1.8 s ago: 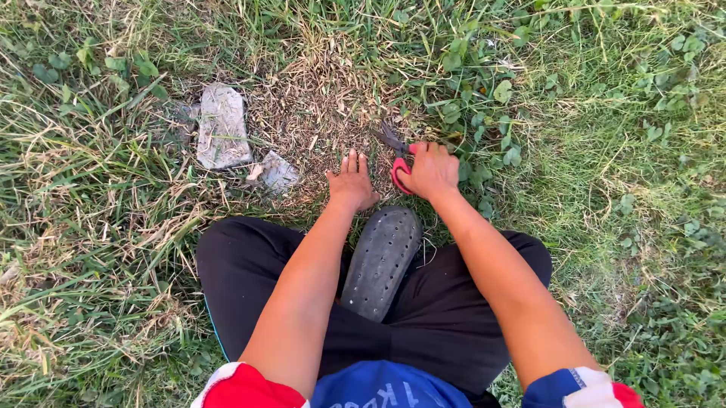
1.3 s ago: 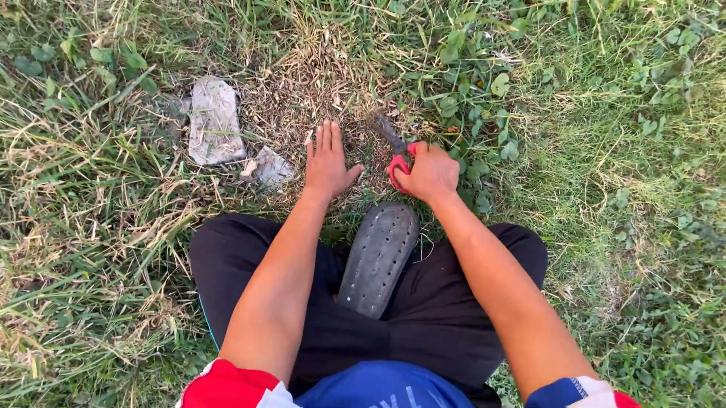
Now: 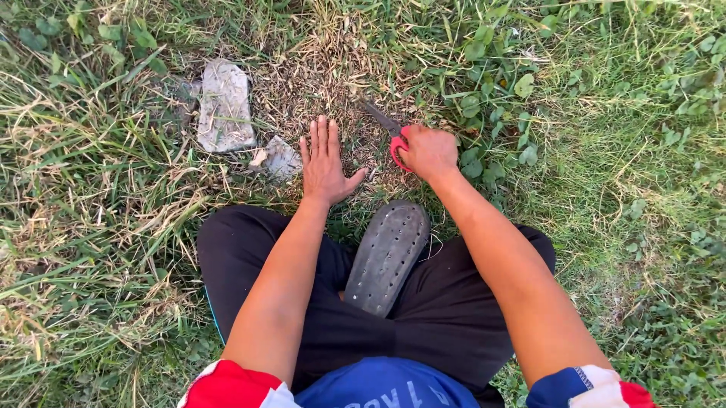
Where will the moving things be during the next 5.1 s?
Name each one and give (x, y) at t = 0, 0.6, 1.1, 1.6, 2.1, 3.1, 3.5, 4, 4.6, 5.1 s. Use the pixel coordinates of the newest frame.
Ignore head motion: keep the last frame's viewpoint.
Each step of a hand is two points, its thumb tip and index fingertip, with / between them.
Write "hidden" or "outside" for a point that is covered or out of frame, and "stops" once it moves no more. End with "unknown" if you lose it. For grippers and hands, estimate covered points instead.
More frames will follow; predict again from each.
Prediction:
red-handled scissors: (397, 131) (388, 142) (393, 152) (420, 151) (437, 133) (417, 130) stops
left hand: (365, 170)/(329, 120) (371, 171)/(324, 120) (348, 146)/(307, 117) (377, 178)/(339, 125) (372, 176)/(344, 131) (340, 127)/(311, 81) (345, 162)/(332, 125) (317, 126)/(295, 103) (315, 125)/(287, 100) (354, 157)/(317, 135)
right hand: (398, 148)/(409, 135) (393, 156)/(401, 145) (397, 171)/(407, 147) (426, 169)/(444, 147) (435, 150)/(454, 140) (330, 109)/(333, 69) (344, 148)/(340, 122) (324, 128)/(327, 96) (306, 157)/(296, 102) (337, 181)/(324, 148)

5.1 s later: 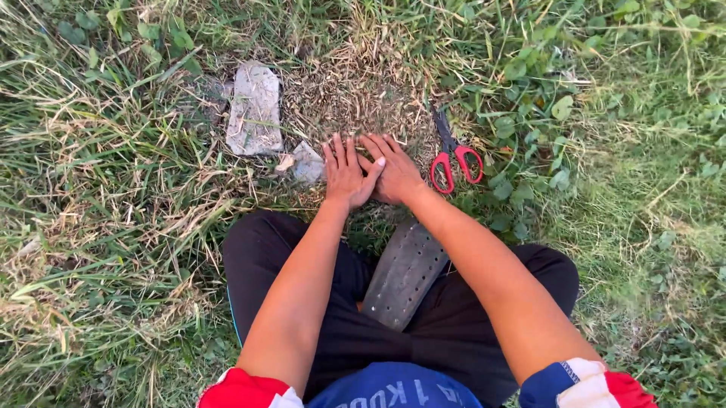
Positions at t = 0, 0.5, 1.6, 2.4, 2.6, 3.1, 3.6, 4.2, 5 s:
left hand: (383, 161)/(347, 138) (393, 166)/(379, 153) (358, 166)/(343, 155) (388, 186)/(377, 167) (382, 179)/(381, 179) (384, 154)/(373, 128) (381, 179)/(375, 154) (393, 176)/(386, 143) (381, 172)/(387, 156)
right hand: (364, 184)/(354, 151) (393, 191)/(391, 179) (369, 164)/(385, 130) (390, 195)/(398, 156) (378, 193)/(393, 168) (378, 171)/(378, 124) (384, 189)/(382, 153) (393, 180)/(406, 144) (388, 178)/(392, 169)

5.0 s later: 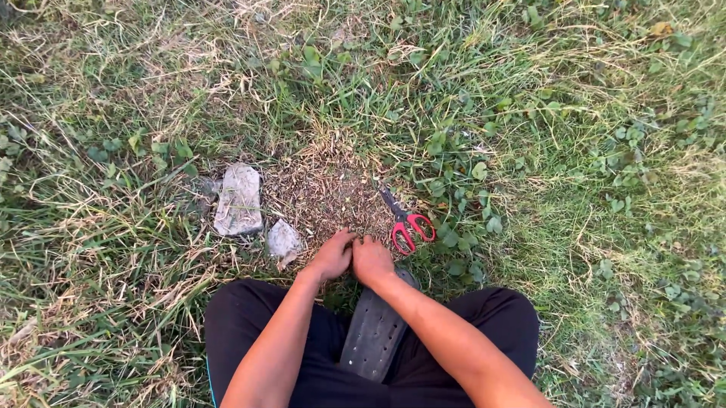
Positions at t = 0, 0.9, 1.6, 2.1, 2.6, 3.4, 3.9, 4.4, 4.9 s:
handful of dry grass clippings: hidden hidden hidden hidden hidden (235, 247) (75, 372) (38, 405) (73, 377)
left hand: (350, 249)/(354, 233) (350, 246)/(330, 235) (346, 239)/(327, 238) (342, 235)/(323, 246) (338, 225)/(324, 238) (246, 251)/(229, 241) (74, 380)/(46, 374) outside (102, 365)/outside
right hand: (356, 254)/(359, 244) (342, 268)/(338, 239) (333, 261)/(335, 237) (335, 264)/(334, 246) (337, 255)/(334, 244) (248, 260)/(222, 237) (117, 345)/(87, 333) (84, 367)/(53, 360) (157, 339)/(119, 319)

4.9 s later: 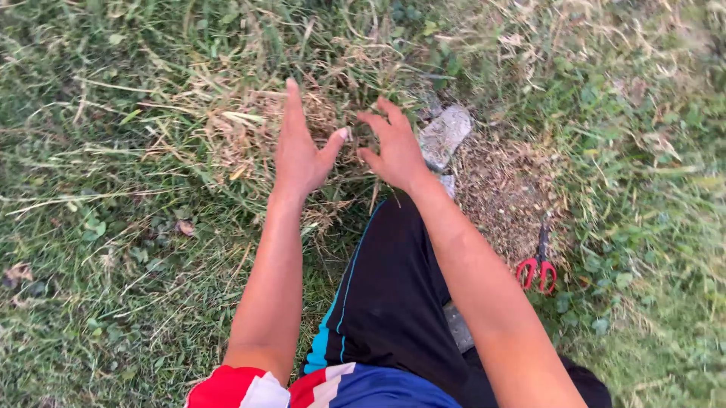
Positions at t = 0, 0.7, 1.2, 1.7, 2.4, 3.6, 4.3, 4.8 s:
red-handled scissors: (540, 255) (540, 255) (540, 255) (547, 223) (542, 258) (529, 259) (537, 251) (528, 255)
left hand: (344, 133)/(287, 81) (489, 230)/(488, 202) (471, 230)/(464, 218) (459, 232)/(462, 212) (466, 234)/(476, 205) (467, 214)/(463, 206) (468, 208)/(467, 193) (459, 220)/(461, 217)
right hand: (360, 151)/(363, 114) (521, 249)/(542, 248) (505, 245)/(511, 258) (518, 246)/(538, 245) (531, 275)/(543, 267) (522, 272)/(529, 258) (527, 266)/(536, 253) (520, 270)/(529, 254)

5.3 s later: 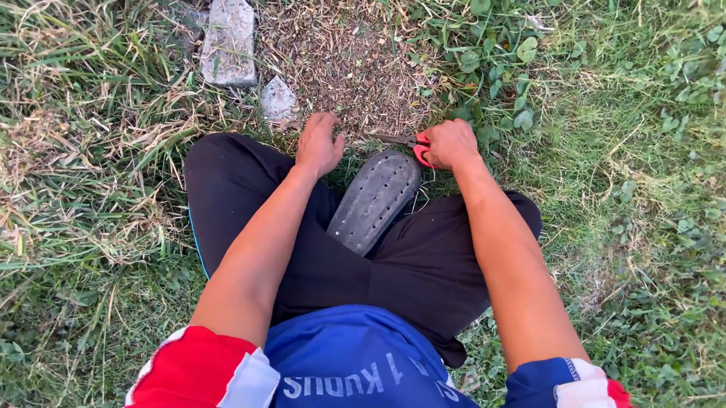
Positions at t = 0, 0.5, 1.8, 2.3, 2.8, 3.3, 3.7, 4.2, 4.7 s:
red-handled scissors: (414, 143) (402, 138) (432, 128) (432, 146) (433, 147) (432, 136) (428, 136) (445, 138) (439, 137)
left hand: (341, 137)/(338, 122) (350, 124)/(341, 113) (366, 147)/(348, 121) (364, 149)/(348, 120) (365, 146)/(348, 119) stops
right hand: (426, 152)/(424, 141) (419, 148)/(414, 130) (433, 140)/(439, 129) (443, 160)/(444, 144) (439, 165)/(447, 145) (437, 157)/(450, 133) (433, 151)/(444, 132) (437, 164)/(465, 133) (442, 154)/(452, 137)

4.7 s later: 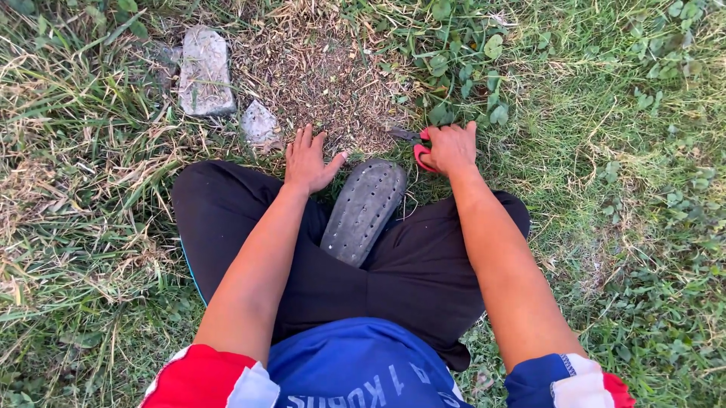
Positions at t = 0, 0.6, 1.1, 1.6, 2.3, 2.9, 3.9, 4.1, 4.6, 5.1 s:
red-handled scissors: (417, 139) (416, 138) (413, 139) (402, 138) (426, 143) (418, 155) (418, 137) (407, 146) (404, 138) (400, 148)
left hand: (344, 155)/(321, 132) (343, 156)/(319, 132) (343, 156)/(321, 133) (351, 166)/(329, 123) (350, 164)/(333, 135) (349, 166)/(333, 137) (347, 165)/(331, 136) (346, 167)/(331, 137) (338, 167)/(333, 162) (337, 166)/(334, 159)
right hand: (422, 156)/(430, 138) (422, 159)/(434, 129) (416, 152)/(427, 143) (405, 149)/(411, 140) (437, 155)/(445, 150) (430, 168)/(433, 155) (418, 153)/(437, 146) (415, 165)/(422, 140) (404, 151)/(418, 142) (410, 159)/(408, 150)

